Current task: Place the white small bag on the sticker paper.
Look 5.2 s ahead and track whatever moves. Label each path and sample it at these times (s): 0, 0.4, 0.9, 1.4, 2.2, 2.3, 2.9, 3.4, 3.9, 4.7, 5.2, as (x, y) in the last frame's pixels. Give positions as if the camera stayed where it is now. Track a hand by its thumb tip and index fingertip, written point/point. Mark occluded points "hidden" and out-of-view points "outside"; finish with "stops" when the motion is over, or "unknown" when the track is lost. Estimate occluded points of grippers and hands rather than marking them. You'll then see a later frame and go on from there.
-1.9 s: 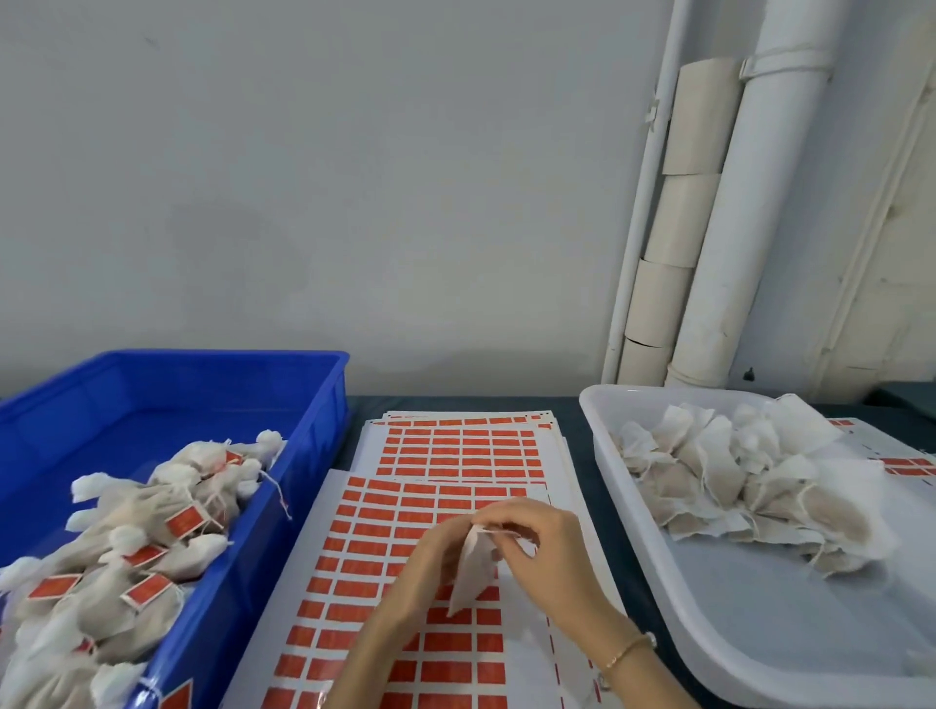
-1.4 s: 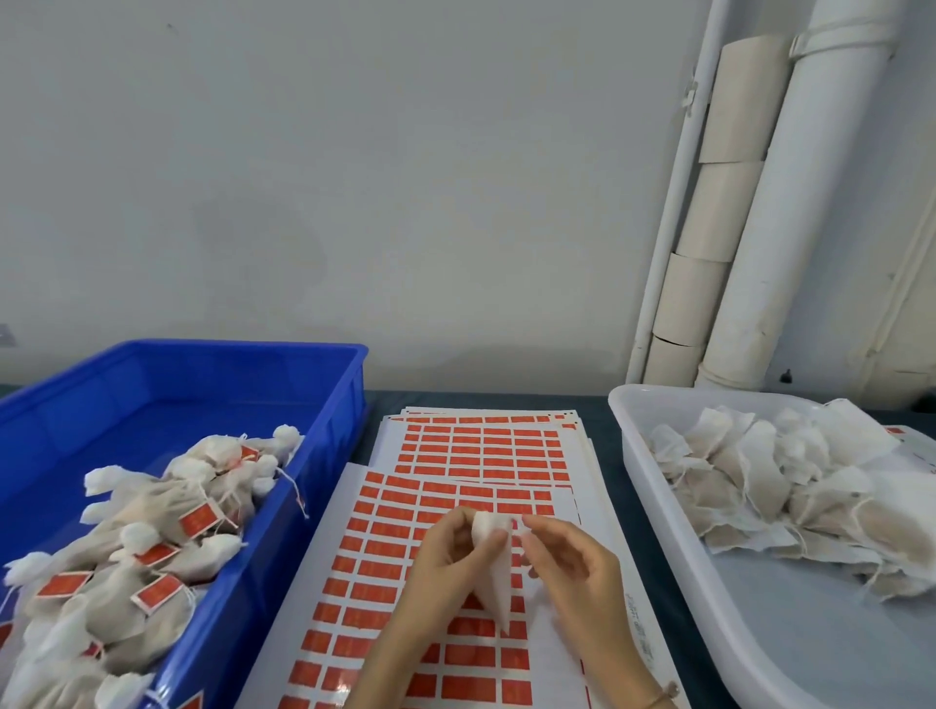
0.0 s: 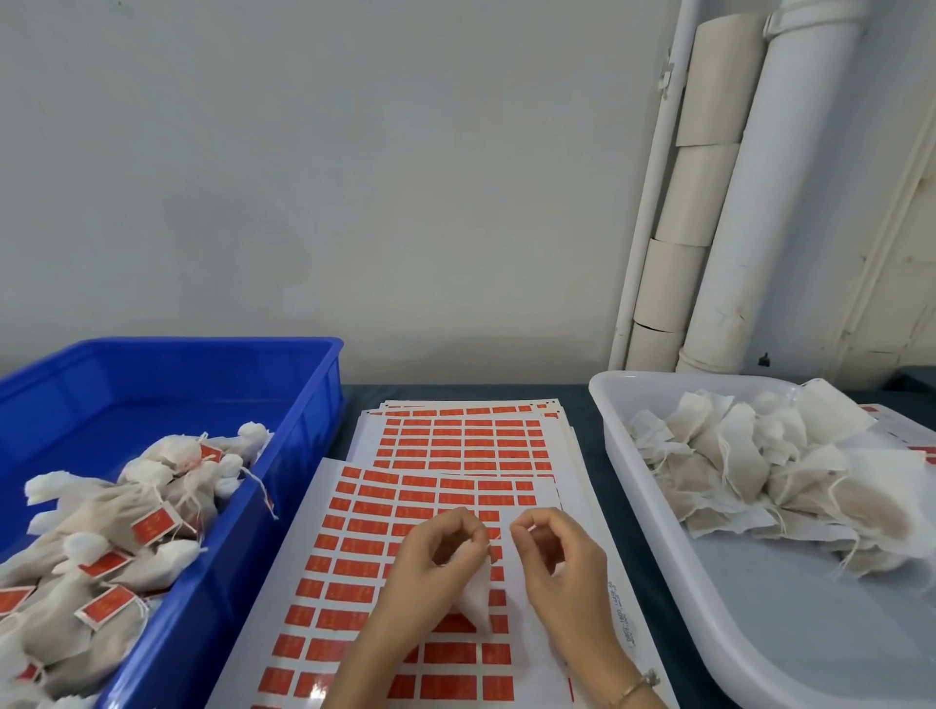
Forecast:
white small bag (first): (474, 588) (477, 596) (490, 563) (439, 506) (478, 524) (478, 534) (485, 552) (476, 554) (472, 550) (485, 550) (487, 551)
left hand: (487, 534)/(493, 551) (488, 532)/(494, 548) (515, 566)/(516, 568) (469, 511)/(468, 484) (472, 510)/(485, 505) (469, 516)/(469, 511) (481, 521)/(483, 529) (463, 525)/(470, 532) (464, 517)/(473, 523) (490, 524)/(481, 526) (485, 523)/(471, 519)
right hand: (507, 532)/(509, 526) (523, 516)/(531, 510) (585, 494)/(584, 491) (495, 543)/(499, 542) (510, 516)/(507, 506) (497, 525)/(503, 499) (506, 532)/(506, 514) (492, 542)/(505, 535) (485, 550)/(484, 543) (490, 551)/(487, 537) (487, 570)/(487, 541)

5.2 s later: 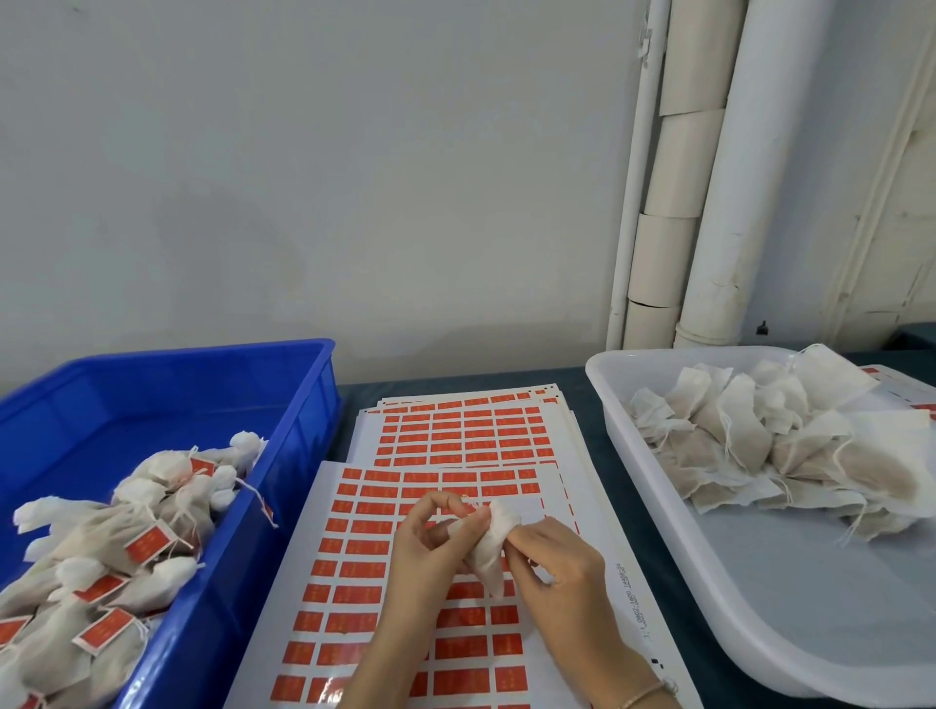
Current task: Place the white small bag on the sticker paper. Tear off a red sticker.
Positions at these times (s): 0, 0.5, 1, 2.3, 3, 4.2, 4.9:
white small bag (first): (491, 544) (493, 542) (505, 548) (467, 552) (475, 554) (482, 513) hidden
left hand: (488, 515)/(474, 512) (486, 514)/(488, 506) (495, 518)/(505, 519) (495, 510)/(497, 512) (499, 521)/(507, 549) (490, 463)/(504, 459) (537, 491)/(525, 467)
right hand: (493, 563)/(491, 534) (494, 562)/(494, 531) (501, 555)/(502, 533) (516, 511)/(521, 510) (536, 503)/(538, 504) (536, 500)/(541, 483) (545, 476)/(536, 481)

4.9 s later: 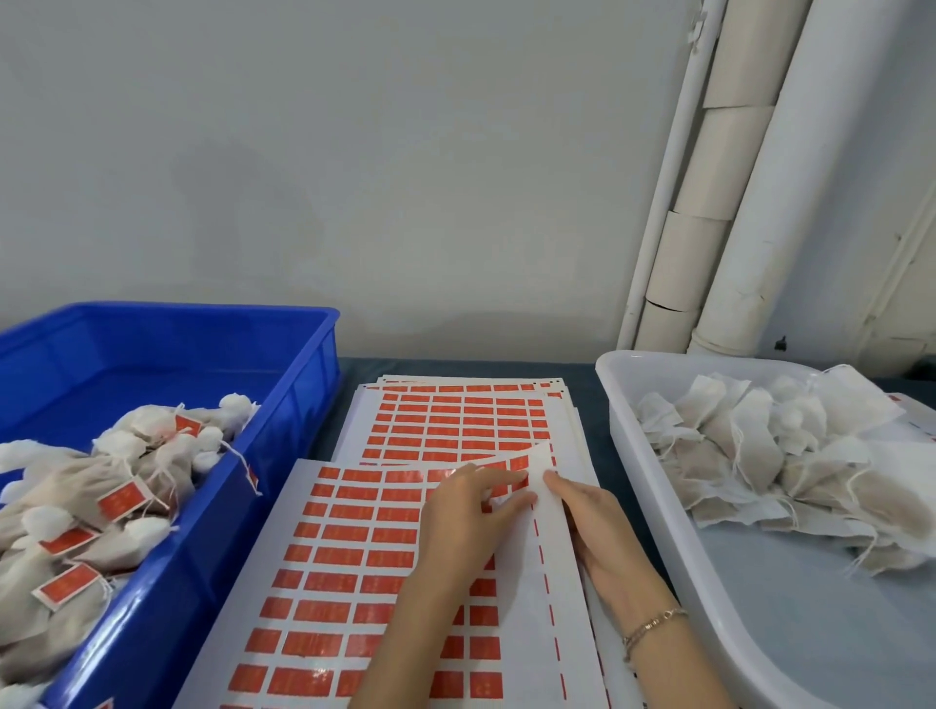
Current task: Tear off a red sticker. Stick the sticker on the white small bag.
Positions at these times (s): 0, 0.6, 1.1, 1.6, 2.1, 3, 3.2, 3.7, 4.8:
white small bag (first): hidden hidden hidden (486, 498) (478, 493) (468, 484) (469, 487) (466, 532) (471, 492)
red sticker: (519, 481) (521, 486) (520, 485) (517, 480) (508, 478) (502, 472) (514, 476) (514, 492) (537, 476)
left hand: (532, 486)/(522, 461) (528, 489)/(520, 472) (520, 484)/(518, 470) (522, 478)/(518, 468) (511, 473)/(511, 472) (505, 467)/(500, 471) (507, 470)/(507, 473) (484, 449)/(508, 480) (503, 485)/(504, 486)
right hand: (542, 472)/(532, 476) (536, 477)/(531, 479) (534, 477)/(529, 477) (538, 476)/(529, 478) (538, 476)/(529, 482) (492, 484)/(500, 455) (504, 480)/(515, 455) (492, 484)/(483, 488) (534, 456)/(508, 471)

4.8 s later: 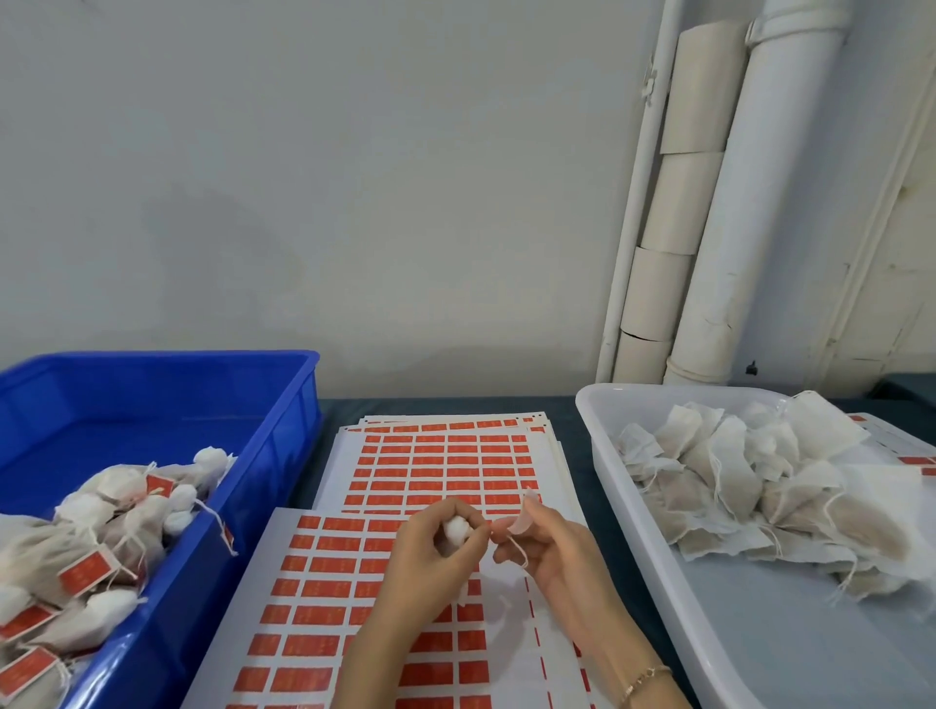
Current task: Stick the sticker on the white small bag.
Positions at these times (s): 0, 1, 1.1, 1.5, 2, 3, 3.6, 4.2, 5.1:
white small bag (first): (456, 538) (473, 549) (472, 549) (462, 546) (448, 536) (451, 541) (443, 547) (439, 547) (462, 553)
red sticker: (522, 519) (515, 528) (512, 528) (512, 531) (500, 518) (501, 520) (489, 529) (485, 527) (497, 537)
left hand: (489, 529)/(489, 530) (517, 537)/(516, 537) (519, 536)/(516, 532) (508, 526)/(504, 522) (490, 512)/(491, 516) (492, 516)/(492, 523) (477, 510)/(476, 539) (470, 505)/(469, 531) (502, 532)/(500, 537)
right hand: (518, 497)/(494, 513) (509, 519)/(513, 514) (506, 520)/(508, 515) (509, 519)/(511, 514) (504, 505)/(497, 494) (504, 516)/(510, 491) (493, 535)/(493, 515) (489, 540)/(487, 530) (498, 528)/(498, 524)

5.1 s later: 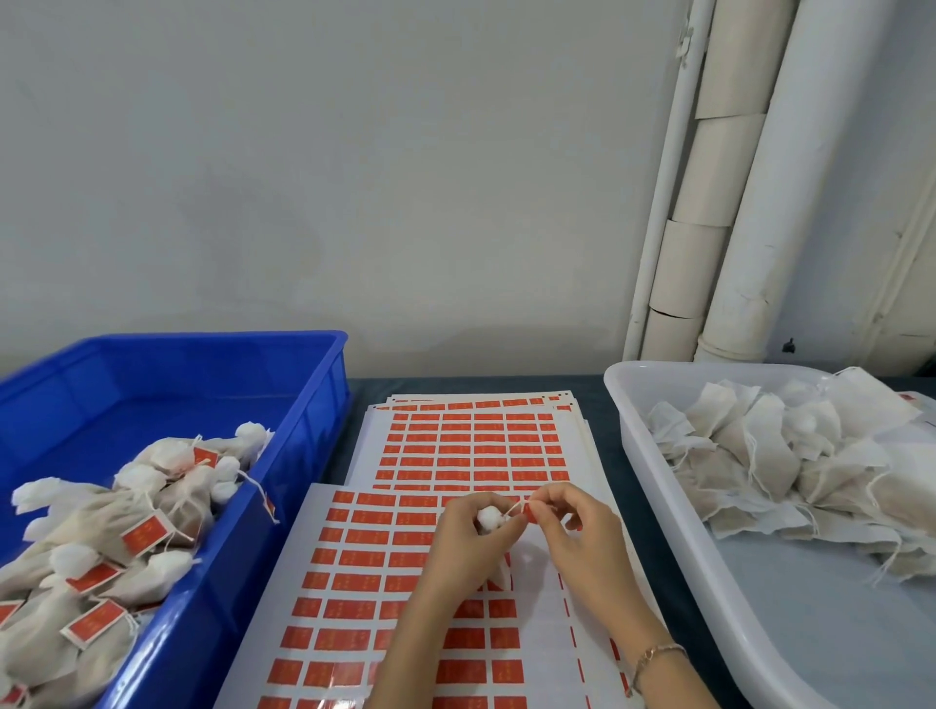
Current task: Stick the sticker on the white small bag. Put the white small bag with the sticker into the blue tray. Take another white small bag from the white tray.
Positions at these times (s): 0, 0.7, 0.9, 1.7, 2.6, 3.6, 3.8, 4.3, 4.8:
white small bag (first): (491, 526) (462, 535) (388, 560) (205, 395) (247, 431) hidden hidden hidden hidden
left hand: (531, 506)/(529, 512) (478, 524)/(468, 490) (416, 541)/(393, 488) (220, 398)/(193, 402) (233, 422)/(234, 417) (800, 502)/(812, 507) (738, 462)/(740, 457) (754, 454)/(775, 464) (745, 429)/(760, 422)
right hand: (527, 503)/(528, 498) (467, 533)/(464, 506) (398, 554)/(390, 525) (203, 378)/(212, 375) (235, 400)/(250, 413) (865, 561)/(860, 568) (824, 498)/(808, 501) (758, 453)/(771, 451) (774, 441)/(776, 464)

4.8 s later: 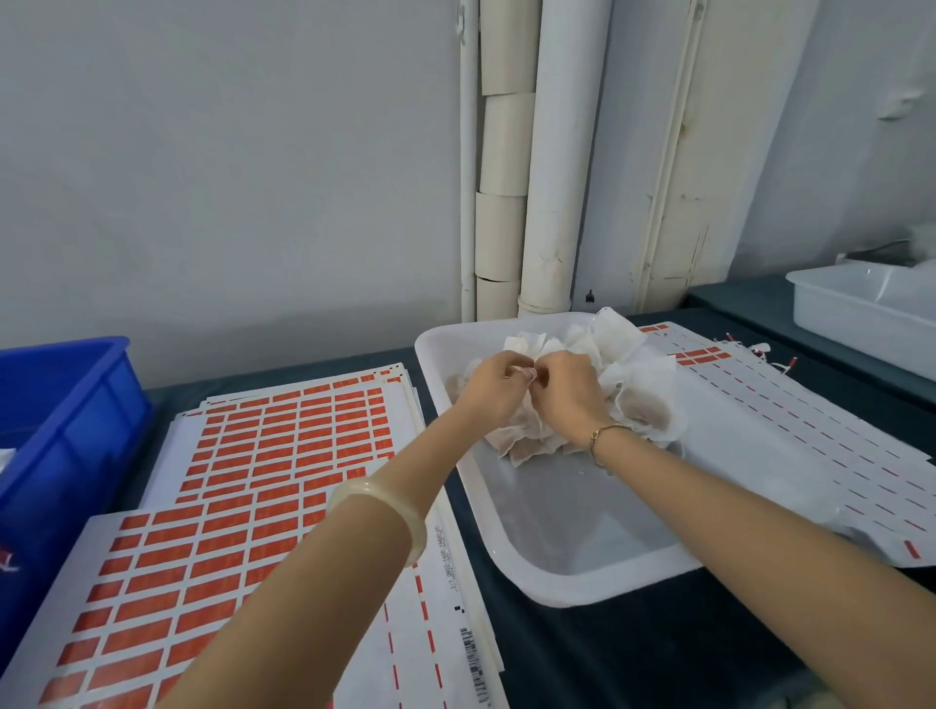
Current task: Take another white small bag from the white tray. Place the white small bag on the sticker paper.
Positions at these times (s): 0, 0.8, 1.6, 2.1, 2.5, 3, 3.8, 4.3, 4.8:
white small bag (second): (524, 398) (296, 508) (260, 572) (246, 586) (248, 587) (263, 595) (276, 568) (241, 559) (259, 538)
left hand: (517, 372)/(532, 364) (296, 437)/(299, 450) (283, 510)/(282, 511) (295, 532)/(291, 541) (283, 529)/(290, 547) (286, 530)/(289, 550) (313, 545)/(299, 546) (263, 517)/(274, 548) (263, 520)/(291, 522)
right hand: (542, 377)/(540, 396) (304, 452)/(297, 431) (286, 526)/(279, 508) (282, 536)/(278, 523) (285, 532)/(288, 527) (315, 502)/(321, 499) (363, 464)/(368, 464) (359, 486)/(362, 488) (359, 491)/(363, 489)

